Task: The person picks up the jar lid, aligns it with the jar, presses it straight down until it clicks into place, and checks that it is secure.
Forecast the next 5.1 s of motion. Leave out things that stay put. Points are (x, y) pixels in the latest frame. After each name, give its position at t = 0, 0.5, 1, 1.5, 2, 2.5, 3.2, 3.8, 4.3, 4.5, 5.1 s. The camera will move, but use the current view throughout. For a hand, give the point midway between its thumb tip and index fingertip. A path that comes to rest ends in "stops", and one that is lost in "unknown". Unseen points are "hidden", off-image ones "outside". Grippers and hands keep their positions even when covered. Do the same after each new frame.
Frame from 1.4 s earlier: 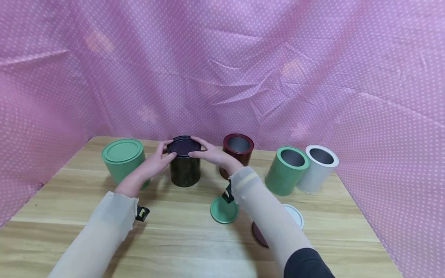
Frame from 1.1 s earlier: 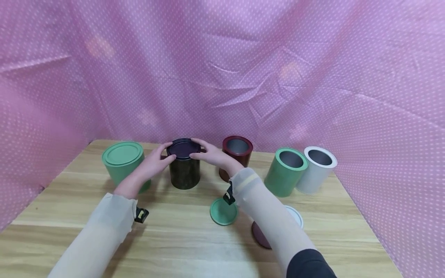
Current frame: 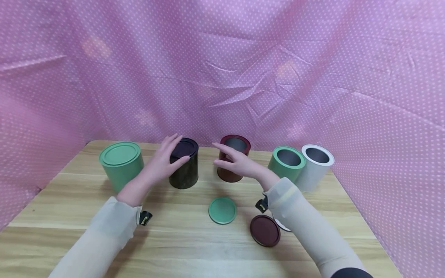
dark red round lid: (265, 231) (265, 231) (265, 231) (265, 231) (265, 231) (265, 231) (265, 231) (253, 221) stops
left hand: (182, 146) (209, 158) (237, 182) (250, 204) (256, 215) (256, 223) (254, 228) (250, 226) stops
right hand: (211, 152) (238, 166) (257, 183) (266, 201) (270, 215) (269, 223) (267, 227) (265, 227) stops

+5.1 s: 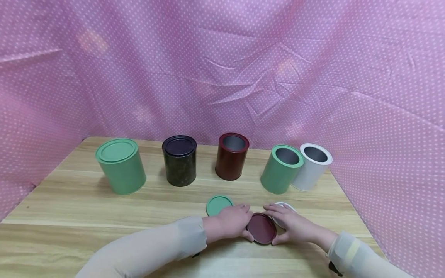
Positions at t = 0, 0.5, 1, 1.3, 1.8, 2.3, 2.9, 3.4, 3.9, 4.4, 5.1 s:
dark red round lid: (261, 229) (261, 224) (259, 214) (257, 207) (251, 194) (248, 184) (244, 169) (243, 156) (241, 146) (238, 140) (233, 134)
left hand: (250, 226) (252, 223) (250, 212) (247, 205) (241, 192) (236, 181) (232, 166) (230, 153) (229, 144) (228, 138) (223, 132)
right hand: (263, 227) (263, 223) (261, 213) (259, 206) (255, 193) (251, 182) (247, 168) (246, 155) (244, 146) (242, 140) (236, 134)

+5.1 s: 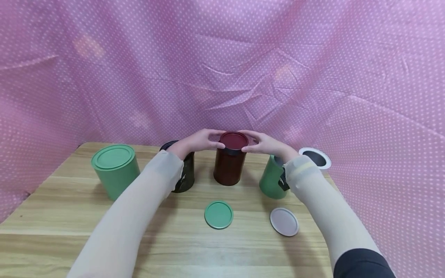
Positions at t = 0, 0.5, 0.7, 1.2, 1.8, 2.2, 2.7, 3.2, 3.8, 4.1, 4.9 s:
dark red round lid: (234, 141) (232, 142) (232, 143) (233, 148) stops
left hand: (222, 139) (222, 140) (223, 142) (223, 147) stops
right hand: (236, 141) (236, 142) (236, 143) (236, 148) stops

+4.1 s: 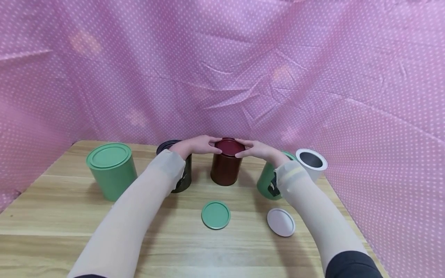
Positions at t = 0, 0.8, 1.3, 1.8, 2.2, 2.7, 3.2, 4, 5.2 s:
right hand: (232, 147) (231, 146) (231, 146) (231, 146) (233, 144) (235, 146) (236, 158) (231, 179) (222, 203)

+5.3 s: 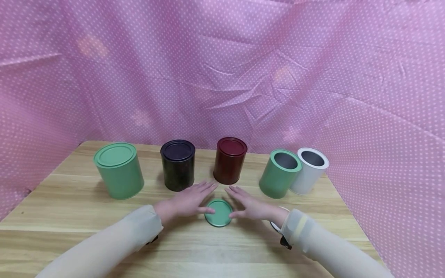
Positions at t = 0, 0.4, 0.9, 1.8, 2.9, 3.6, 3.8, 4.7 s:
small green round lid: (219, 213) (219, 213) (219, 213) (220, 213) (219, 214) (220, 209) (222, 205) (234, 190)
right hand: (224, 202) (224, 205) (225, 207) (224, 210) (222, 213) (224, 209) (226, 205) (238, 189)

